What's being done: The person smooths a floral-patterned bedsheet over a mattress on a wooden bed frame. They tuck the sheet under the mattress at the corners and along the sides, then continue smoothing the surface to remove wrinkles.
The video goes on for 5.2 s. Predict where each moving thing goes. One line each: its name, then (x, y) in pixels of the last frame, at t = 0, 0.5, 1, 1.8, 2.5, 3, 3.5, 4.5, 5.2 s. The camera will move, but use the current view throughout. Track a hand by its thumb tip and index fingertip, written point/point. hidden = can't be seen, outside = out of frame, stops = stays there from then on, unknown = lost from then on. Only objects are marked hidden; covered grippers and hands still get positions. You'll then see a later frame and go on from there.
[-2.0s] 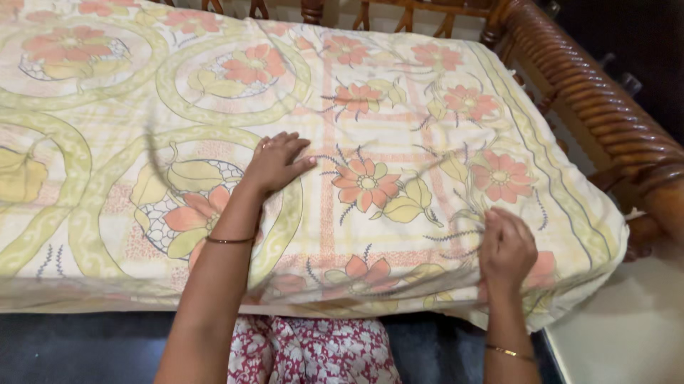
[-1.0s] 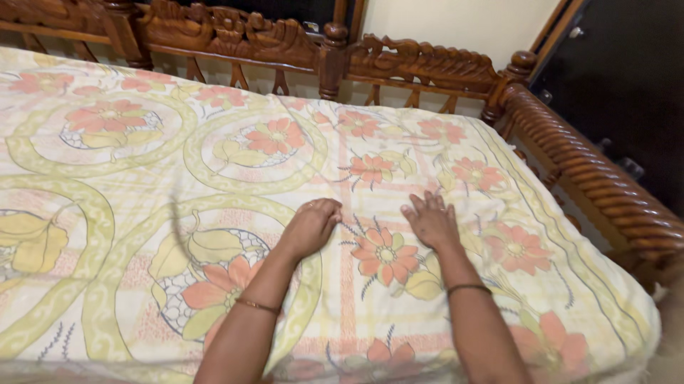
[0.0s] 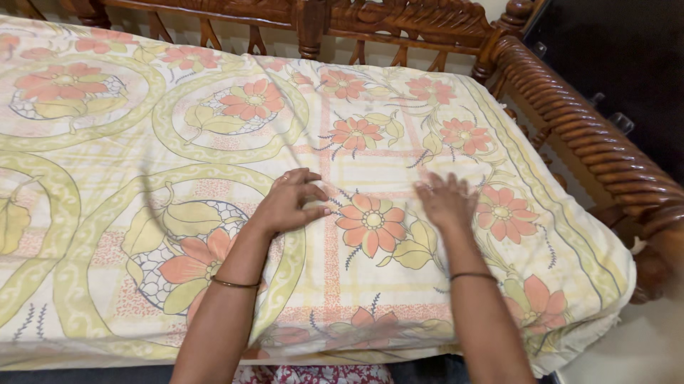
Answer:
floral-patterned bedsheet: (286, 179) (279, 183) (286, 185) (283, 185) (285, 185) (276, 181) (276, 170) (277, 173) (285, 170)
left hand: (326, 214)/(323, 202) (331, 227)/(319, 210) (315, 208)/(304, 207) (310, 229)/(311, 223) (314, 236)/(313, 235) (229, 194)/(203, 168) (111, 172)/(90, 179) (96, 191)/(76, 195) (334, 192)/(328, 159)
right hand: (419, 185)/(433, 173) (437, 199)/(441, 199) (445, 221)/(456, 201) (540, 226)/(556, 217) (542, 228)/(557, 220) (388, 188)/(396, 161) (346, 163)/(349, 155) (359, 163)/(368, 154) (345, 171)/(343, 157)

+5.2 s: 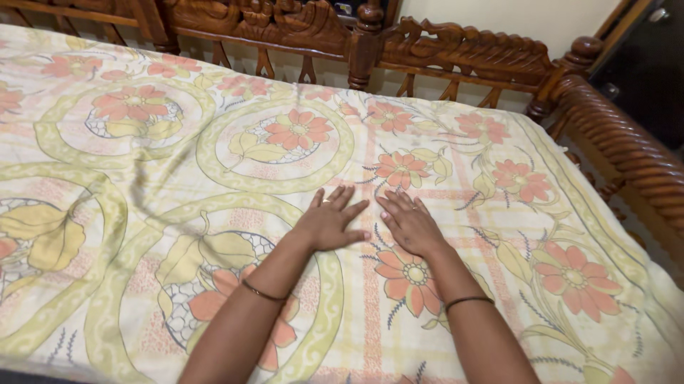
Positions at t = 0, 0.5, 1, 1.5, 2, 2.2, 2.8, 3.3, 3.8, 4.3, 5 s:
left hand: (370, 238)/(366, 200) (363, 246)/(358, 196) (344, 199)/(326, 179) (335, 198)/(320, 176) (330, 201)/(315, 179) (334, 199)/(304, 175) (334, 199)/(306, 175) (334, 199)/(305, 176) (327, 205)/(306, 184) (327, 211)/(305, 190) (325, 214)/(303, 192)
right hand: (384, 214)/(381, 197) (412, 162)/(427, 158) (408, 159)/(417, 157) (414, 143)/(423, 148) (302, 183)/(297, 172) (377, 160)/(381, 151) (324, 178)/(325, 166) (495, 200)/(513, 193) (323, 235)/(331, 207) (517, 239)/(543, 230) (455, 209)/(477, 196)

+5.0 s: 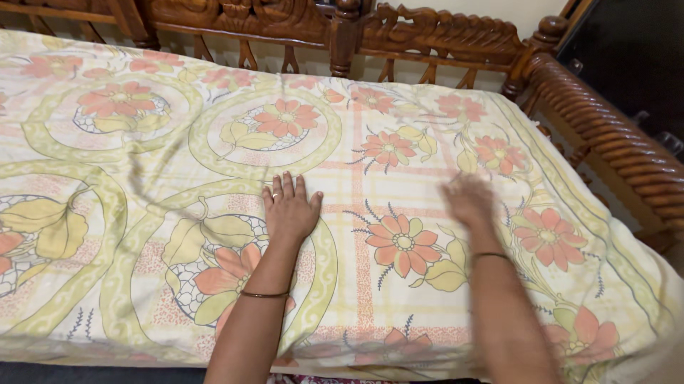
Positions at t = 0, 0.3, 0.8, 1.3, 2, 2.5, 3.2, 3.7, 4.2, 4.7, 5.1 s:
left hand: (318, 193)/(297, 175) (318, 194)/(298, 176) (318, 200)/(300, 180) (316, 198)/(301, 180) (314, 198)/(298, 181) (312, 199)/(299, 185) (309, 191)/(296, 180) (311, 198)/(297, 188) (307, 200)/(299, 190) (420, 209)/(411, 181) (238, 176)/(221, 159)
right hand: (440, 185)/(461, 172) (516, 212)/(537, 205) (363, 232)/(371, 210) (468, 207)/(481, 194) (457, 174)/(473, 162) (500, 194)/(511, 190) (496, 191)/(500, 184) (491, 188)/(490, 179) (484, 197)/(485, 188) (474, 192)/(481, 174) (466, 210)/(478, 201)

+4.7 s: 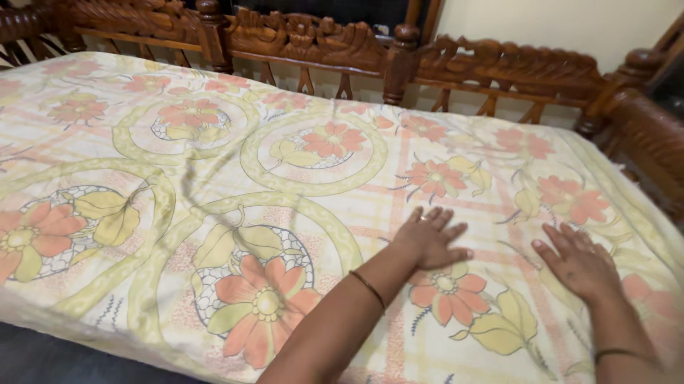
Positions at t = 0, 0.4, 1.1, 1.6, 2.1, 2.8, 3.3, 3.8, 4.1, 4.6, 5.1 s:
floral-patterned bedsheet: (347, 215) (344, 216) (324, 215) (322, 214) (322, 216) (324, 214) (323, 214) (324, 214) (322, 215) (320, 206) (322, 208)
left hand: (470, 255)/(463, 222) (282, 191)/(269, 174) (331, 251)/(328, 222) (244, 208)/(224, 192) (254, 218)/(238, 196) (244, 218)/(223, 198) (251, 222)/(211, 223) (233, 229)/(206, 238) (266, 227)/(248, 199) (233, 175)/(215, 157) (245, 172)/(237, 156)
right hand: (537, 246)/(547, 225) (524, 265)/(541, 257) (358, 243)/(357, 223) (359, 241)/(360, 222) (361, 243)/(363, 224) (360, 242)/(363, 223) (361, 242)/(364, 223) (360, 245)/(364, 226) (338, 240)/(346, 218) (257, 215)/(261, 200) (265, 213)/(265, 202)

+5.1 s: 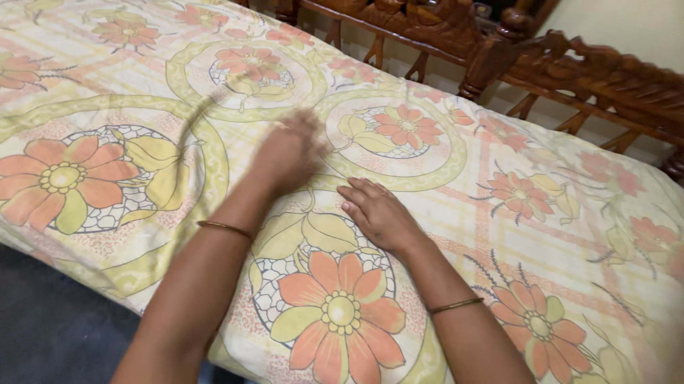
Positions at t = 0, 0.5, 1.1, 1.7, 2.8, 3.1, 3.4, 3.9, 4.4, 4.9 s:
floral-patterned bedsheet: (404, 209) (402, 212) (406, 226) (409, 226) (405, 224) (409, 225) (408, 223) (414, 233) stops
left hand: (322, 149)/(312, 125) (345, 189)/(328, 161) (329, 202)/(299, 180) (411, 250)/(394, 214) (475, 275)/(463, 220) (438, 268)/(422, 228) (434, 266)/(420, 227) (428, 258)/(424, 231) (432, 255)/(423, 247) (424, 250)/(421, 245)
right hand: (346, 206)/(342, 190) (398, 203)/(411, 183) (625, 306)/(645, 306) (462, 245)/(468, 222) (425, 271)/(418, 240) (438, 257)/(431, 233) (467, 247)/(482, 233) (454, 250)/(446, 226) (446, 262)/(440, 226) (445, 255)/(443, 227)

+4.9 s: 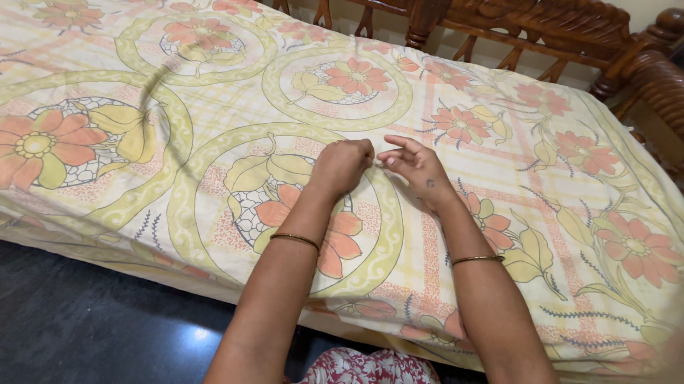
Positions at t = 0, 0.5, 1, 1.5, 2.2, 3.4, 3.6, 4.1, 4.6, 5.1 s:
floral-patterned bedsheet: (360, 146) (363, 146) (357, 147) (359, 147) (370, 152) (474, 208) (486, 211) (529, 225) (488, 192) (444, 169)
left hand: (370, 161)/(368, 158) (366, 152)/(361, 143) (370, 167)/(368, 142) (372, 170)/(368, 152) (421, 184)/(413, 155) (517, 273)/(510, 232) (563, 307)/(554, 263) (672, 383)/(661, 321) (638, 376)/(661, 323) (607, 358)/(617, 329)
right hand: (387, 160)/(384, 139) (405, 165)/(415, 149) (379, 172)/(385, 147) (422, 161)/(430, 148) (472, 182)/(478, 172) (623, 253)/(642, 242) (638, 254)/(649, 246) outside outside outside

